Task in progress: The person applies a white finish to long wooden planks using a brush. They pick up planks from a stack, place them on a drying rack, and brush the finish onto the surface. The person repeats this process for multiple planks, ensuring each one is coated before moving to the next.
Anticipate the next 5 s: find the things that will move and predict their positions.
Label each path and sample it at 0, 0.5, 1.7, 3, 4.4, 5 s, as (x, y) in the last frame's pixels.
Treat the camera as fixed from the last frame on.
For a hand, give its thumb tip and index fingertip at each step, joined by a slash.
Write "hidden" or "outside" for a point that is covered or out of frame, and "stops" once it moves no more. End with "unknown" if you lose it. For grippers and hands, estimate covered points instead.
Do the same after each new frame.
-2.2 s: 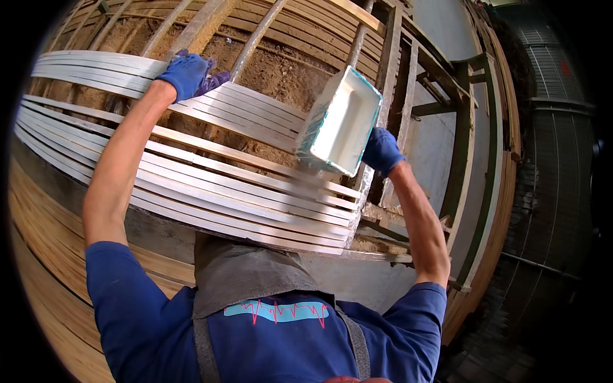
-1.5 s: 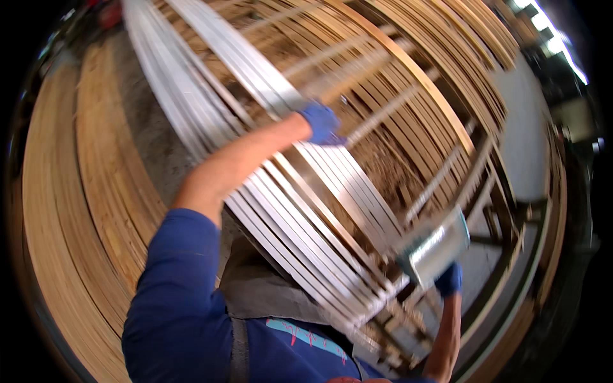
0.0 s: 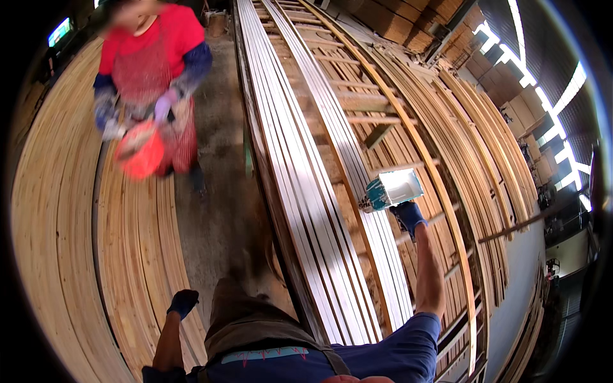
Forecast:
teal and white glue applicator: (393, 190) (345, 104) (285, 18) outside (213, 12) (212, 11)
left hand: (199, 298)/(197, 298) (246, 165)/(246, 167) (171, 78)/(172, 82) (183, 37)/(183, 39) (179, 20)/(179, 23) (199, 11)/(198, 15)
right hand: (391, 205)/(393, 208) (348, 119)/(353, 121) (282, 22)/(284, 24) outside (215, 11)/(217, 13) outside

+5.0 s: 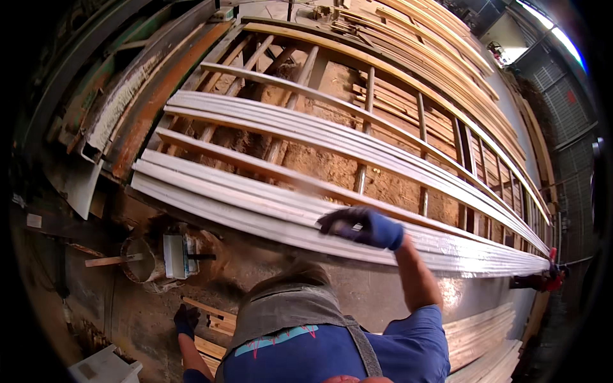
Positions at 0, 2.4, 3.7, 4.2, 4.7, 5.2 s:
bundle of white-coated planks: (321, 137) (337, 116) (342, 104) (348, 99) (346, 93) (312, 107)
right hand: (335, 234)/(324, 228) (332, 129)/(328, 128) (346, 117)/(340, 117) (349, 109)/(346, 106) (357, 102)/(355, 101) (355, 128)/(350, 129)

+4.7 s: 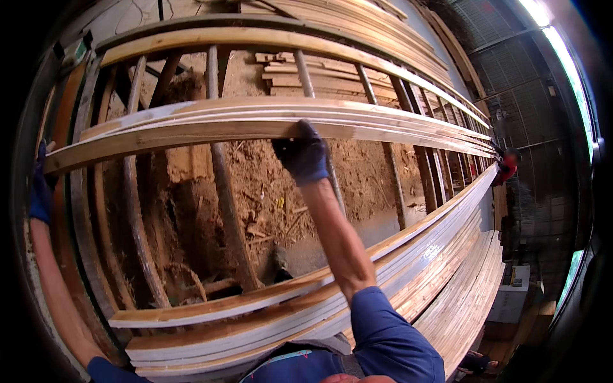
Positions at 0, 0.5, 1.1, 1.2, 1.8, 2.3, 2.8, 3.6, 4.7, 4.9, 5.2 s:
bundle of white-coated planks: (283, 124) (238, 164) (212, 246) (212, 245) (199, 232) (198, 207) (234, 71) stops
bundle of white-coated planks: (297, 314) (297, 314) (297, 314) (297, 314) (297, 314) (297, 314) (297, 314) (319, 260) (338, 231) (334, 226) (233, 257)
left hand: (47, 149)/(53, 141) (71, 196)/(78, 200) (99, 269)/(96, 280) (104, 272)/(96, 276) (79, 223)/(70, 215) (81, 223)/(61, 209) (108, 343)/(112, 335) (75, 252)/(87, 250) (64, 236)/(79, 228) (67, 241)/(80, 229) (72, 247)/(81, 236)
right hand: (299, 128)/(295, 125) (303, 157)/(296, 158) (310, 232)/(315, 228) (308, 235)/(314, 224) (300, 221)/(310, 214) (298, 200)/(305, 198) (243, 159)/(248, 153) (335, 283)/(330, 273) (300, 255)/(296, 241) (300, 249)/(295, 237) (304, 249)/(302, 249)

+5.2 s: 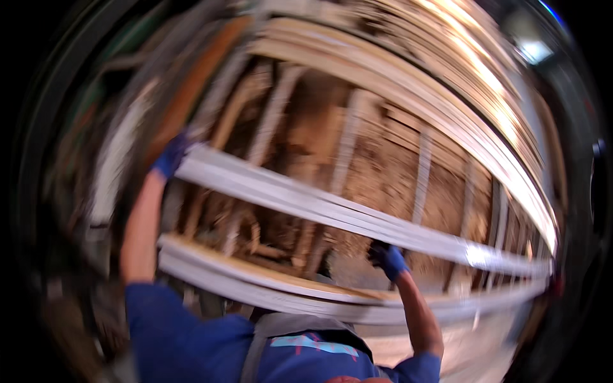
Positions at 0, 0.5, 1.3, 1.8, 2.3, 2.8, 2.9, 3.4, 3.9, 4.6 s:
bundle of white-coated planks: (330, 209) (329, 187) (354, 142) (328, 179) (324, 188) (375, 148) (417, 158) stops
bundle of white-coated planks: (306, 303) (306, 303) (306, 303) (306, 303) (306, 303) (306, 303) (306, 303) (356, 278) (383, 231) (391, 218)
single white-edged plank: (306, 287) (306, 287) (306, 287) (306, 287) (306, 287) (316, 294) (335, 289) (387, 262) (403, 220) (413, 215)
left hand: (186, 132)/(198, 132) (194, 144)/(202, 138) (225, 94)/(220, 93) (192, 190)/(183, 172) (146, 222)/(153, 216) (166, 226)/(173, 215) (152, 233)/(164, 223) (148, 179)/(167, 178) (172, 130)/(188, 131) (179, 132)/(183, 124)
right hand: (374, 247)/(371, 247) (403, 228)/(386, 234) (418, 180)/(411, 177) (377, 266)/(384, 259) (374, 259)/(373, 257) (402, 224)/(402, 216) (396, 266)/(396, 255) (378, 310)/(370, 310) (396, 254)/(392, 242) (406, 237)/(395, 226)

